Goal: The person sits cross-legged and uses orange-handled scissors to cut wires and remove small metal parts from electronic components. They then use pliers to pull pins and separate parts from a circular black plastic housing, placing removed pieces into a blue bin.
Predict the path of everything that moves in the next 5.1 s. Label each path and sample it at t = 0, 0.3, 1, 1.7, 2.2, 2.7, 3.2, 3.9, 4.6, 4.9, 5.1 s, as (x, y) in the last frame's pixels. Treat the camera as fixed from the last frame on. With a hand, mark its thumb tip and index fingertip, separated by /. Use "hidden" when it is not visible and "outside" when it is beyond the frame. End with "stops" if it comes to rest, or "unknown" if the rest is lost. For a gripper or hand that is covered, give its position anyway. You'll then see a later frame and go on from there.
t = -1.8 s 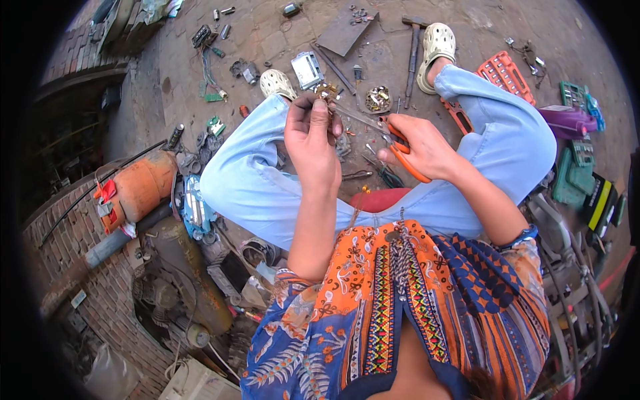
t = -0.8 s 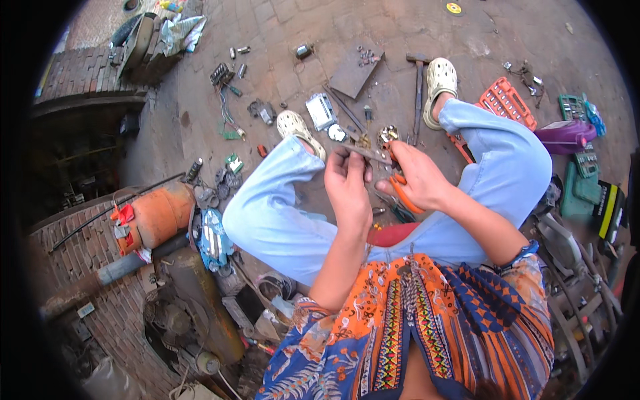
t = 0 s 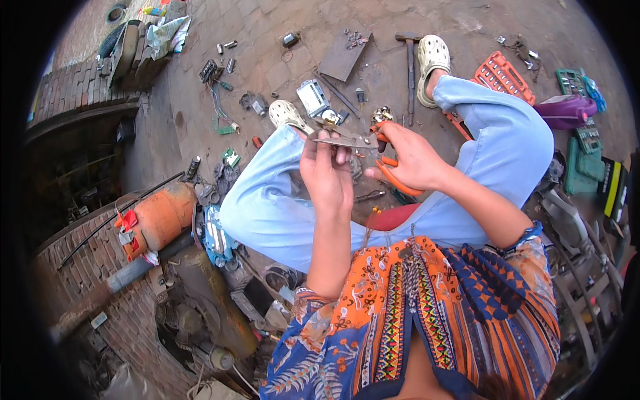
orange-handled scissors: (380, 150) (404, 121) (412, 107) (401, 115) (398, 121) (397, 124) (389, 146) (396, 151) (389, 160) stops
brass terminal with copper braid: (329, 127) (348, 128) (381, 130) (375, 136) (368, 131) (366, 136) (321, 131) (323, 129) (334, 138) stops
left hand: (322, 135)/(327, 135) (342, 135)/(344, 135) (380, 144)/(376, 134) (369, 141)/(365, 140) (371, 129)/(367, 124) (376, 133)/(373, 128) (317, 133)/(315, 128) (322, 130)/(322, 127) (325, 137)/(319, 131) (326, 142)/(319, 135) (327, 143)/(323, 137)
right hand: (368, 174)/(376, 132) (376, 142)/(386, 135) (390, 126)/(401, 127) (385, 142)/(391, 129) (387, 139)/(395, 111) (389, 137)/(397, 111) (382, 166)/(405, 147) (385, 167)/(413, 159) (386, 157)/(410, 182) (382, 164)/(409, 186) (386, 164)/(412, 188)

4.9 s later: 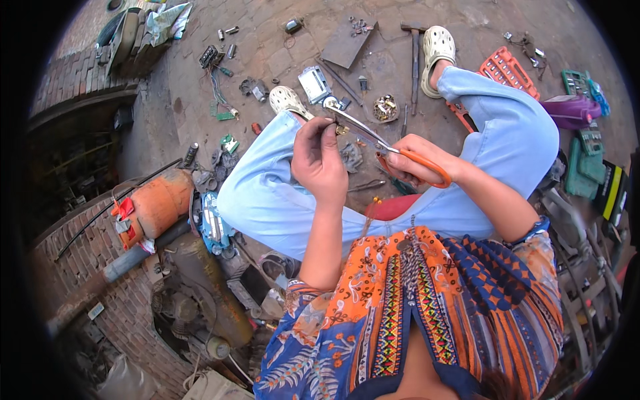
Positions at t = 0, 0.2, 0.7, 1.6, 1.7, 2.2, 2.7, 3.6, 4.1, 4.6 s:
orange-handled scissors: (392, 152) (393, 153) (392, 158) (387, 165) (385, 163) (394, 95) (378, 87) (363, 124) (346, 137) (349, 140)
brass terminal with copper braid: (338, 125) (338, 125) (336, 124) (327, 126) (324, 123) (352, 115) (337, 128) (279, 121) (280, 117) (289, 117)
left hand: (331, 128)/(324, 120) (331, 129)/(327, 123) (330, 126)/(327, 120) (320, 128)/(320, 123) (316, 124)/(316, 120) (346, 130)/(344, 120) (324, 125)/(327, 120) (265, 120)/(264, 116) (271, 120)/(264, 118) (287, 121)/(284, 115)
right hand: (388, 152)/(414, 177) (393, 152)/(417, 179) (379, 158)/(408, 183) (374, 164)/(403, 191) (376, 165)/(402, 190) (361, 123)/(378, 119) (348, 116)/(362, 110) (345, 144)/(359, 105) (335, 152)/(357, 127) (339, 153)/(366, 139)

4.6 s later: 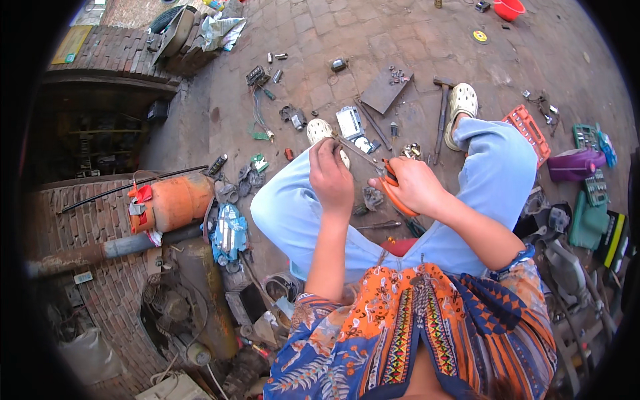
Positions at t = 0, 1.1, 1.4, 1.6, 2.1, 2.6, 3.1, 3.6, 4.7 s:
orange-handled scissors: (383, 176) (388, 174) (400, 179) (407, 183) (406, 189) (415, 179) (406, 178) (468, 140) (476, 132)
brass terminal with copper braid: (337, 146) (363, 151) (379, 150) (393, 165) (394, 170) (392, 171) (388, 174) (440, 140) (446, 122)
left hand: (334, 149)/(333, 143) (358, 165)/(358, 157) (374, 161)/(374, 152) (390, 167)/(392, 163) (393, 170)/(393, 167) (393, 163)/(392, 161) (387, 176)/(386, 170) (400, 165)/(399, 164) (383, 181)/(378, 179)
right hand: (373, 185)/(397, 177) (378, 185)/(397, 167) (388, 180)/(408, 189) (396, 180)/(413, 204) (393, 184)/(406, 207) (407, 166)/(410, 193) (395, 174)/(398, 191) (451, 141)/(453, 145) (459, 124)/(463, 127)

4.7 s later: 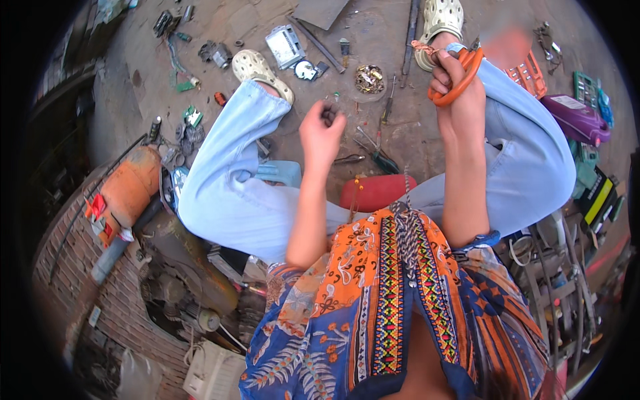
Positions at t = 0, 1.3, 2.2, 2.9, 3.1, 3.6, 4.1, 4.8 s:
orange-handled scissors: (465, 65) (420, 36) (410, 75) (413, 66) (409, 68) (379, 94) (411, 88) (395, 89)
brass terminal with copper braid: (423, 48) (370, 69) hidden hidden hidden hidden hidden hidden
brass contact with thin wires: (331, 103) hidden (359, 111) (355, 106) (361, 109) (308, 86) (341, 102) (320, 102)
left hand: (341, 114)/(335, 112) (208, 203)/(192, 201) (346, 118)/(347, 106) (352, 121)/(346, 113) (351, 126)/(354, 121) (304, 104)/(303, 97) (334, 109)/(336, 110) (319, 111)/(314, 107)
right hand: (442, 53)/(446, 56) (383, 61)/(395, 55) (377, 104)/(383, 91) (369, 98)/(383, 76) (370, 100)/(381, 78) (352, 121)/(371, 98) (355, 108)/(375, 96) (358, 109)/(375, 97)

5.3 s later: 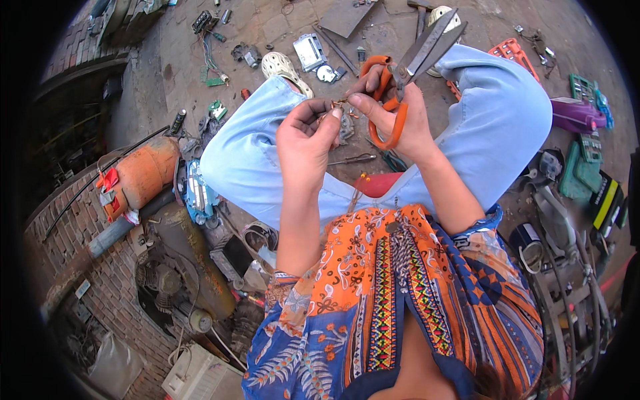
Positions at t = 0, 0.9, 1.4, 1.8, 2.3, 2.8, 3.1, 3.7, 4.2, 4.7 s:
orange-handled scissors: (400, 82) (365, 131) (363, 124) (363, 132) (365, 121) (367, 114) (373, 113) (380, 111) (362, 92) (396, 56)
brass contact with thin wires: (338, 104) (324, 95) (328, 97) (324, 101) (334, 92) (348, 78) (364, 95) (367, 98) (323, 106) (278, 210)
left hand: (338, 111)/(334, 107) (317, 107)/(311, 100) (321, 110)/(316, 102) (322, 114)/(317, 109) (328, 108)/(325, 96) (343, 87)/(346, 88) (361, 91)/(364, 95) (366, 93)/(369, 94) (318, 112)/(318, 104) (270, 213)/(271, 209)
right hand: (354, 101)/(368, 91) (349, 152)/(366, 122) (350, 151)/(364, 111) (348, 157)/(369, 131) (349, 144)/(367, 108) (352, 120)/(376, 116) (361, 106)/(373, 130) (369, 103)/(370, 128) (338, 96)/(341, 102) (377, 55)/(374, 57)

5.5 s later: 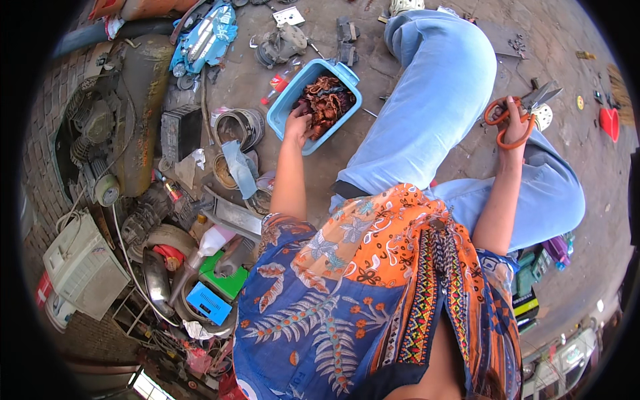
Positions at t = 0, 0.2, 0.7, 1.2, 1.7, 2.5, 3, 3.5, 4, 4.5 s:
orange-handled scissors: (520, 112) (522, 117) (539, 138) (532, 157) (527, 164) (521, 162) (511, 138) (527, 148) stops
small copper coil with metal tab: hidden hidden hidden hidden hidden hidden (481, 104) (497, 121) (498, 124) (490, 112)
left hand: (309, 115)/(306, 105) (294, 106)/(292, 99) (433, 34)/(428, 18) (397, 103)/(394, 94) (387, 102)/(382, 93) (391, 101)/(383, 94) (476, 111)/(472, 103) (491, 126)/(490, 122) (491, 129)/(491, 125) (479, 115)/(480, 105)
right hand: (508, 98)/(505, 99) (512, 101)/(508, 101) (533, 119)/(526, 118) (528, 138)/(519, 138) (521, 144)/(510, 144) (514, 139)/(506, 141) (489, 118)/(494, 120) (514, 126)/(509, 121) (511, 120)/(506, 119) (515, 120)/(508, 122)

